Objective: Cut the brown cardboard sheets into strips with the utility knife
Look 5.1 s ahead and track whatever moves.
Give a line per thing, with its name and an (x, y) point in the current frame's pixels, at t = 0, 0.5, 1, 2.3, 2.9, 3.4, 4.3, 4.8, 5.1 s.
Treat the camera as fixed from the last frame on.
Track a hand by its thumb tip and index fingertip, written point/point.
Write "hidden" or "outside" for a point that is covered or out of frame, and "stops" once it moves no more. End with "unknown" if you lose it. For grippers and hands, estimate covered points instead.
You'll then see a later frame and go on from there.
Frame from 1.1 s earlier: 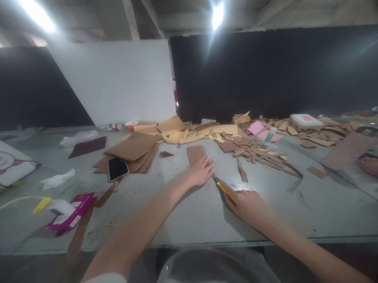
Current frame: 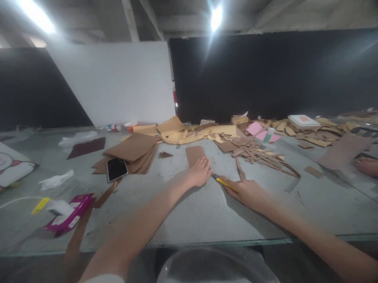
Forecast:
yellow utility knife: (224, 183) (227, 194) (227, 190) (225, 180) (226, 179) (224, 173) (220, 177) (219, 175) (219, 174)
folded brown cardboard piece: (198, 161) (201, 165) (200, 165) (200, 164) (200, 165) (200, 164) (199, 171) stops
left hand: (212, 170)/(211, 160) (212, 170)/(214, 168) (212, 171)/(211, 161) (212, 170)/(210, 162) (211, 169)/(210, 161) (211, 170)/(210, 161) (210, 167)/(210, 168) (208, 165)/(209, 159) (208, 165)/(209, 159)
right hand: (229, 187)/(221, 177) (229, 199)/(222, 187) (231, 194)/(222, 184) (228, 183)/(220, 174) (227, 180)/(220, 173) (225, 176)/(219, 168) (221, 179)/(215, 171) (219, 177)/(215, 170) (220, 176)/(214, 169)

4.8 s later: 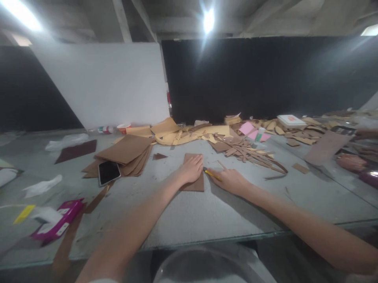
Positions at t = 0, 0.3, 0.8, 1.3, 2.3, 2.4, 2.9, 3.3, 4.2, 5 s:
yellow utility knife: (213, 175) (212, 174) (211, 169) (211, 166) (211, 163) (211, 163) (209, 161) (209, 159) (207, 151) (211, 148)
left hand: (203, 166)/(204, 159) (202, 166)/(204, 159) (203, 166)/(204, 158) (203, 162)/(202, 164) (202, 160)/(204, 155) (202, 160)/(204, 155) (202, 160)/(202, 154) (201, 160)/(201, 154) (200, 160)/(200, 154) (199, 163)/(194, 145)
right hand: (213, 177)/(209, 171) (213, 176)/(208, 169) (212, 171)/(208, 164) (211, 169)/(207, 163) (212, 166)/(208, 160) (212, 166)/(209, 161) (209, 163)/(207, 158) (209, 162)/(206, 157) (207, 154)/(207, 151) (198, 151)/(200, 155)

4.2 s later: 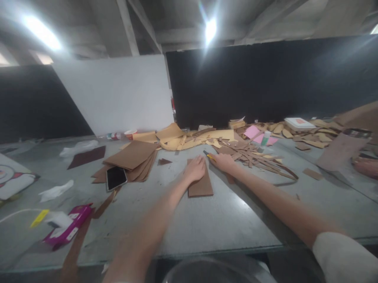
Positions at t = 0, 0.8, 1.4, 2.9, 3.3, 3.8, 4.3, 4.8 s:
folded brown cardboard piece: (199, 177) (198, 178) (197, 172) (202, 165) (194, 162) (198, 165) (197, 167) (200, 168)
left hand: (204, 165)/(205, 159) (204, 168)/(198, 150) (200, 155)/(187, 146) (201, 156)/(198, 156) (191, 152)/(192, 153) (197, 157)/(200, 156) (191, 151)/(195, 156) (208, 154)/(206, 159)
right hand: (211, 159)/(211, 155) (203, 156)/(204, 160) (201, 150)/(200, 151) (202, 156)/(197, 155) (207, 159)/(200, 159) (208, 171)/(203, 158) (211, 179)/(196, 170) (212, 161)/(209, 157)

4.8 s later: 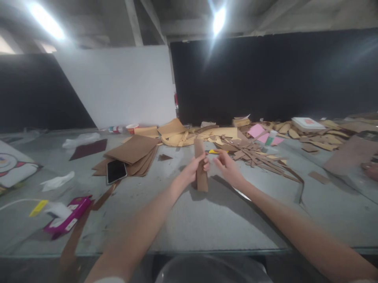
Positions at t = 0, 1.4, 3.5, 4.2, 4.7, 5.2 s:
folded brown cardboard piece: (201, 165) (218, 173) (220, 173) (213, 182) stops
left hand: (209, 152)/(207, 156) (233, 176)/(229, 175) (230, 183)/(232, 178) (229, 167)/(221, 166) (229, 168)/(223, 168) (221, 162)/(222, 168)
right hand: (214, 159)/(210, 155) (225, 147)/(224, 155) (226, 147)/(227, 158) (216, 154)/(218, 163) (218, 154)/(217, 161) (223, 150)/(219, 159)

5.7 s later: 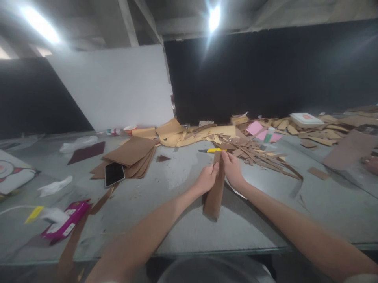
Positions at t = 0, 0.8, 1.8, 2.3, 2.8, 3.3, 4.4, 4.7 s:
folded brown cardboard piece: (216, 185) (213, 180) (209, 176) (200, 166) (193, 164) (195, 163) (220, 156) (212, 161)
left hand: (219, 162)/(219, 174) (215, 159)/(218, 170) (206, 155)/(209, 166) (191, 150)/(196, 158) unknown
right hand: (222, 150)/(222, 161) (219, 150)/(218, 162) (209, 160)/(215, 168) (200, 170)/(210, 177) (199, 171)/(209, 182) (201, 170)/(211, 181) (223, 150)/(222, 160) (213, 157)/(215, 166)

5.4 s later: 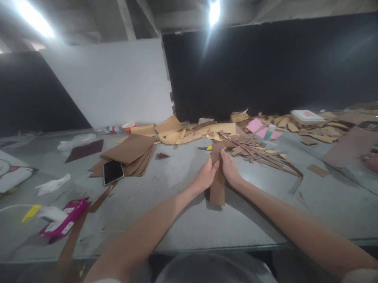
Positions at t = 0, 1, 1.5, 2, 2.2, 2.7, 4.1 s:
folded brown cardboard piece: (218, 174) (217, 175) (215, 174) (210, 170) (208, 169) (206, 167) (192, 158)
left hand: (220, 160)/(221, 160) (221, 161)/(220, 167) (218, 159)/(218, 164) (213, 157)/(212, 163) (212, 156)/(211, 162) (209, 155)/(207, 161) (187, 146)/(189, 151)
right hand: (221, 149)/(215, 157) (224, 145)/(219, 154) (219, 147)/(225, 159) unknown

